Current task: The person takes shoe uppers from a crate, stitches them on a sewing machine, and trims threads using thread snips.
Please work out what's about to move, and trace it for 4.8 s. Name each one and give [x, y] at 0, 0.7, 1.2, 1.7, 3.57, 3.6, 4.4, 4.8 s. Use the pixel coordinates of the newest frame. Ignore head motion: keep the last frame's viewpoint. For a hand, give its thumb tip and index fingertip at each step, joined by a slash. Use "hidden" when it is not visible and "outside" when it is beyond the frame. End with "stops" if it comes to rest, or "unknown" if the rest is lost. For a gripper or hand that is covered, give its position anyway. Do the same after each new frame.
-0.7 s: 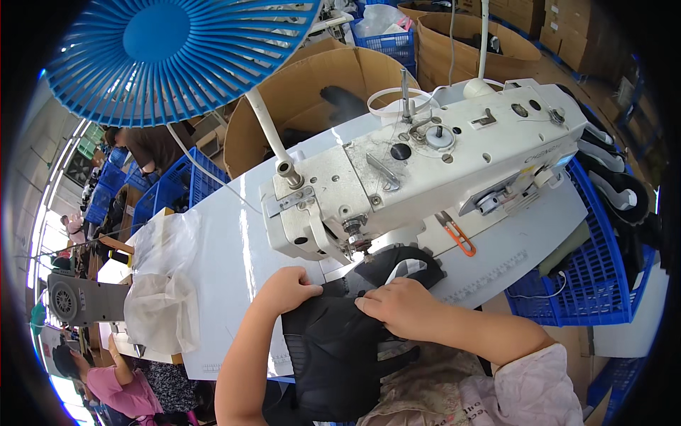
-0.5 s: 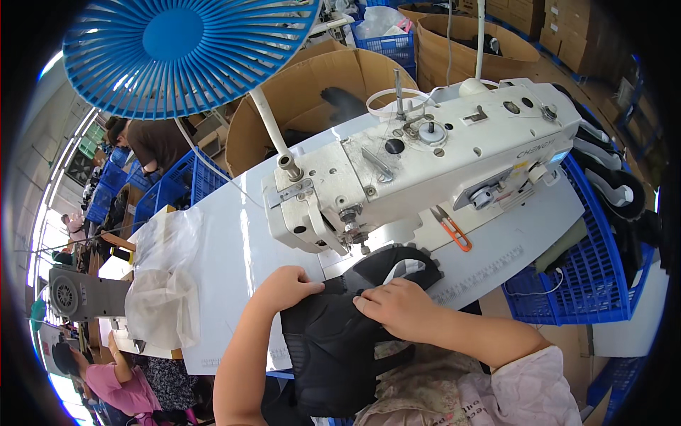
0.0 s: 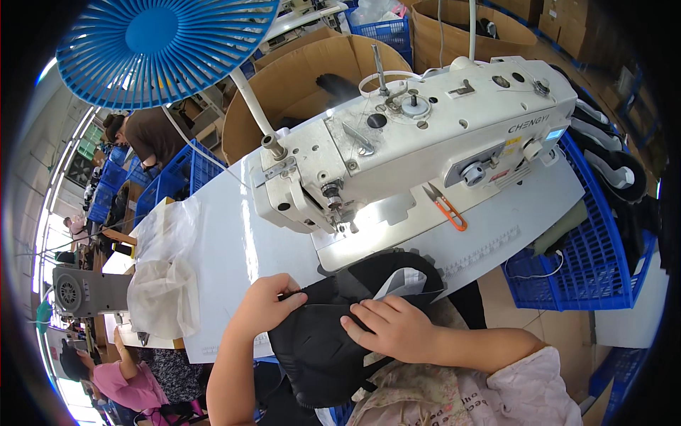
black shoe upper with grey lining: [340, 325] [349, 328] [350, 330] [345, 350] [269, 122] stops
left hand: [303, 298]/[295, 297] [307, 310]/[299, 309] [308, 323]/[299, 322] [283, 368]/[273, 366] [261, 251]/[265, 248] [264, 255]/[268, 253] [275, 268]/[275, 268] [277, 269]/[276, 268]
right hand: [369, 336]/[350, 318] [370, 346]/[351, 333] [373, 361]/[354, 344] [402, 348]/[396, 335] [418, 270]/[418, 265] stops

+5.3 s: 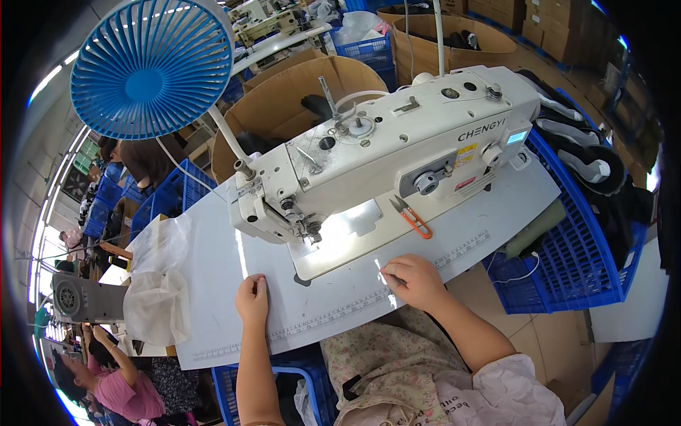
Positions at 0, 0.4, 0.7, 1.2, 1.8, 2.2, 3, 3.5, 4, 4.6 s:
left hand: [261, 279]/[261, 278] [261, 280]/[261, 278] [261, 279]/[261, 278] [260, 279]/[260, 278] [259, 277]/[258, 276] [279, 250]/[270, 249] [305, 229]/[294, 225] [290, 221]/[281, 211] [279, 217]/[275, 224] [279, 215]/[272, 217]
right hand: [388, 276]/[387, 272] [388, 276]/[387, 273] [388, 276]/[388, 273] [388, 277]/[387, 273] [386, 277]/[386, 274] [382, 267]/[379, 262] [317, 191]/[318, 187] stops

